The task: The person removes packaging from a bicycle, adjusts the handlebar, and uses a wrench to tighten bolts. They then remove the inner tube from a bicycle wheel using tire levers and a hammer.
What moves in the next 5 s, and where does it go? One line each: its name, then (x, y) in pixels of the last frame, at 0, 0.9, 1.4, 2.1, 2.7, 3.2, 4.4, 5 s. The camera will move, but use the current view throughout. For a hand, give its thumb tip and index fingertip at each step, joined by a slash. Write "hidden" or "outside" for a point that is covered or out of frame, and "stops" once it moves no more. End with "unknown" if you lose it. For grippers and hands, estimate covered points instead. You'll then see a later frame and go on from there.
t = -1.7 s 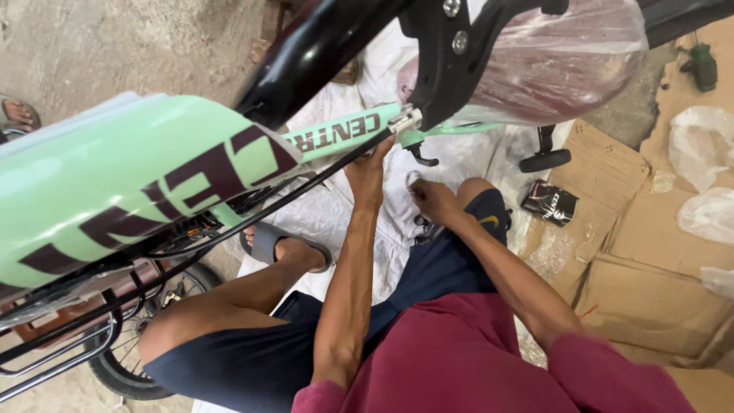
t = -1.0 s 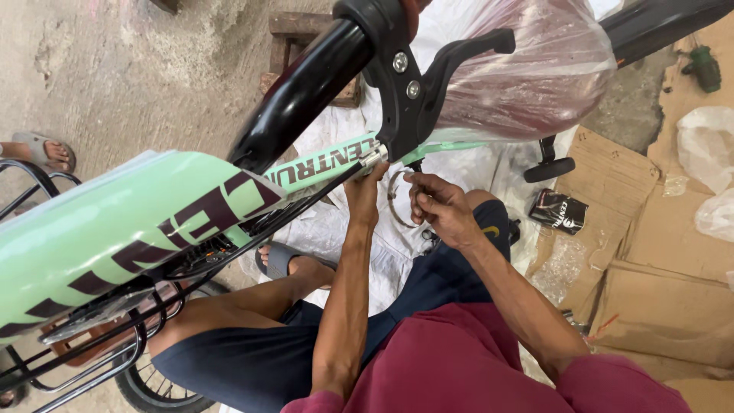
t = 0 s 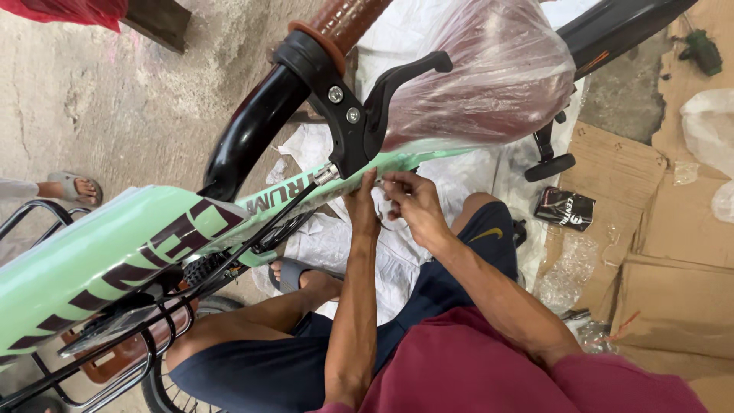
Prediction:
mint green children's bicycle: (292, 192) (304, 187) (303, 186) (309, 185) (315, 181) (320, 180) (300, 190) (313, 190)
thin roll of clear tape: (385, 202) (382, 210) (391, 213) (389, 176) (393, 184) (396, 192) hidden hidden
left hand: (371, 171)/(366, 163) (377, 164)/(367, 163) (377, 164)/(369, 163) (375, 164)/(367, 160) (373, 184)/(369, 161) (371, 181)/(363, 154) (355, 162)/(353, 155) (344, 133)/(342, 126)
right hand: (388, 186)/(384, 181) (388, 193)/(386, 179) (396, 196)/(396, 190) (391, 164)/(386, 165) (384, 168)/(384, 164) (403, 196)/(405, 190) (353, 171)/(350, 168) (374, 185)/(374, 180)

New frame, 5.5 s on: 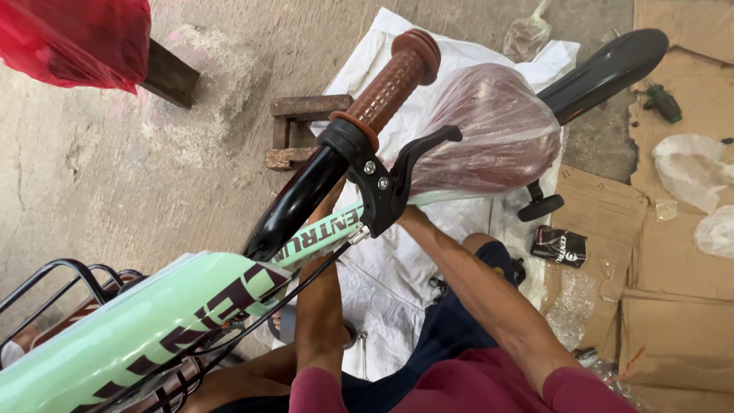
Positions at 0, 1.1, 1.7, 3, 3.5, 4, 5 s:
mint green children's bicycle: (321, 233) (304, 217) (304, 217) (333, 207) (345, 198) (355, 187) (345, 182)
thin roll of clear tape: hidden (400, 263) (381, 262) (284, 271) (297, 257) (296, 243) (282, 292)
left hand: (342, 157)/(343, 151) (387, 250)/(384, 251) (390, 287)/(389, 284) (268, 274)/(207, 267) (285, 238)/(238, 226) (275, 229)/(223, 204) (267, 228)/(222, 210)
right hand: (363, 181)/(360, 171) (410, 257)/(405, 255) (377, 224)/(371, 223) (264, 237)/(260, 234) (254, 209)/(259, 223) (257, 203)/(264, 210) (296, 301)/(293, 275)

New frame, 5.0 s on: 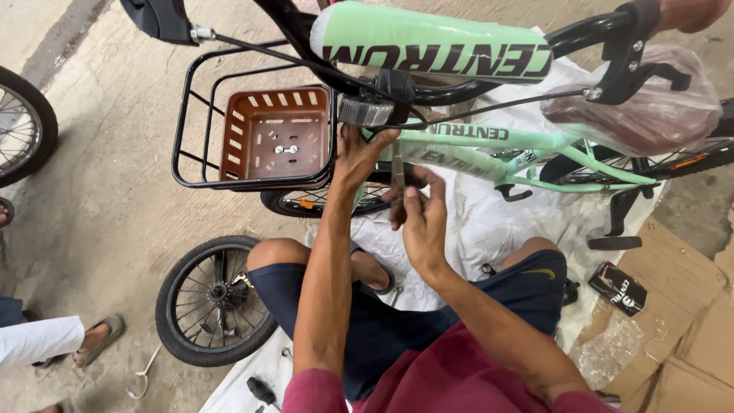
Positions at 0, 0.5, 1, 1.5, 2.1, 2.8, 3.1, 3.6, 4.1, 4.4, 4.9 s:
mint green children's bicycle: (464, 133) (467, 135) (461, 142) (460, 142) (462, 141) (453, 146) (443, 140) (457, 138) (449, 127) (440, 127) (456, 127)
left hand: (396, 134)/(354, 116) (406, 146)/(389, 133) (389, 165)/(393, 144) (397, 156)/(377, 142) (390, 153)/(371, 157) (401, 155)/(387, 139) (398, 157)/(393, 135) (398, 157)/(376, 123) (394, 133)/(364, 110) (399, 123)/(365, 97) (404, 119)/(374, 92)
right hand: (407, 188)/(410, 170) (391, 170)/(387, 172) (368, 142)/(368, 131) (370, 139)/(371, 130) (391, 151)/(391, 143) (392, 95)/(394, 90) (376, 75)/(380, 72) (410, 31)/(403, 23) (458, 43)/(450, 50) (402, 42)/(399, 37) (450, 94)/(457, 89)

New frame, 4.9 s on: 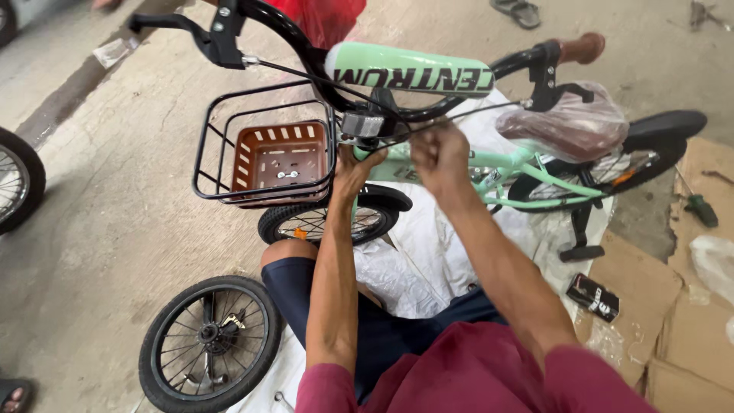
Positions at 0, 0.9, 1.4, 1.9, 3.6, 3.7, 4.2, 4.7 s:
thin roll of clear tape: hidden (373, 236) (361, 213) (369, 205) hidden hidden hidden hidden
left hand: (386, 153)/(358, 134) (377, 246)/(373, 240) (355, 230)/(348, 213) (369, 183)/(347, 162) unknown
right hand: (423, 128)/(428, 123) (381, 200)/(374, 198) (368, 197)/(363, 202) (370, 193)/(364, 196) outside outside unknown

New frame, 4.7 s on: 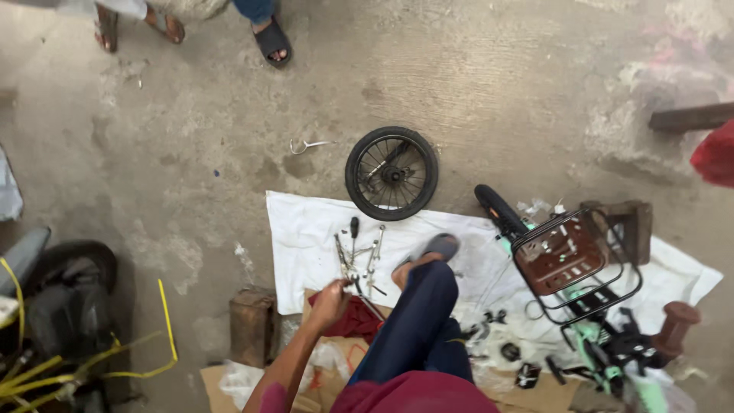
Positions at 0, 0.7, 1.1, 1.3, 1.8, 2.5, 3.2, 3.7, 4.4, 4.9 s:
small black spoked wheel with tire: (391, 173) (391, 173) (391, 173) (392, 180) (363, 175) (332, 163) (336, 165) (336, 167) (328, 168) (328, 168)
tire lever with looped handle: (365, 301) (380, 273) (386, 261) (404, 237) (406, 232) (419, 234) (410, 232) stops
left hand: (350, 290)/(350, 280) (311, 211)/(316, 206) (347, 156)/(349, 150) (385, 143)/(378, 131) (341, 133)/(344, 129) (301, 128)/(304, 116) (304, 129)/(305, 119) (293, 160)/(294, 149) (320, 133)/(324, 129) (318, 135)/(323, 132)
right hand: (599, 335)/(603, 324) (359, 380)/(359, 380) (379, 263)/(381, 267) (403, 237)/(410, 244) (397, 205)/(398, 205) (406, 245)/(417, 242) (364, 195)/(377, 197) (334, 161)/(337, 156) (319, 139)/(319, 138) (320, 142)/(322, 141)

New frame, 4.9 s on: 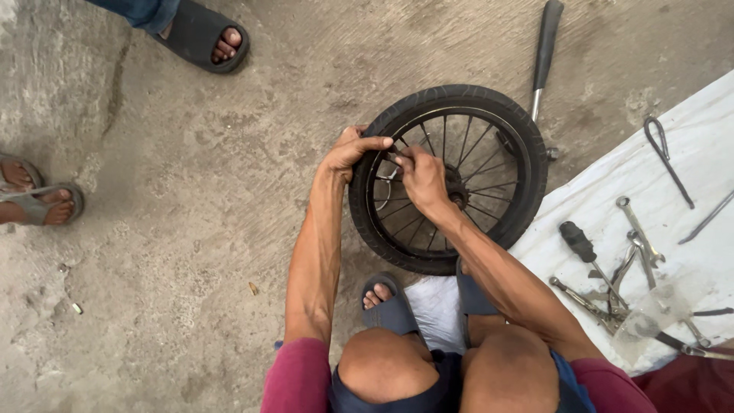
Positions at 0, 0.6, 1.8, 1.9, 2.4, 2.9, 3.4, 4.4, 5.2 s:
small black spoked wheel with tire: (447, 180) (449, 180) (445, 194) (446, 193) (446, 192) (449, 192) (451, 190) (454, 190) (442, 194)
tire lever with looped handle: (667, 161) (667, 161) (636, 66) (573, 58) (448, 57) (427, 49) (421, 153) (430, 182) (410, 195)
left hand: (391, 141)/(389, 138) (390, 143)/(388, 138) (403, 130)/(382, 122) (411, 125)/(390, 119) (414, 123)/(394, 126) (416, 116)/(397, 117) (398, 110)/(391, 116) (400, 129)/(389, 128) (402, 170)/(406, 151)
right hand: (400, 154)/(399, 152) (410, 157)/(406, 146) (606, 96)/(609, 94) (543, 85)/(545, 81) (443, 71)/(437, 73) (426, 60)/(425, 58) (423, 138)/(409, 132) (428, 228)/(417, 211) (711, 194)/(733, 186)

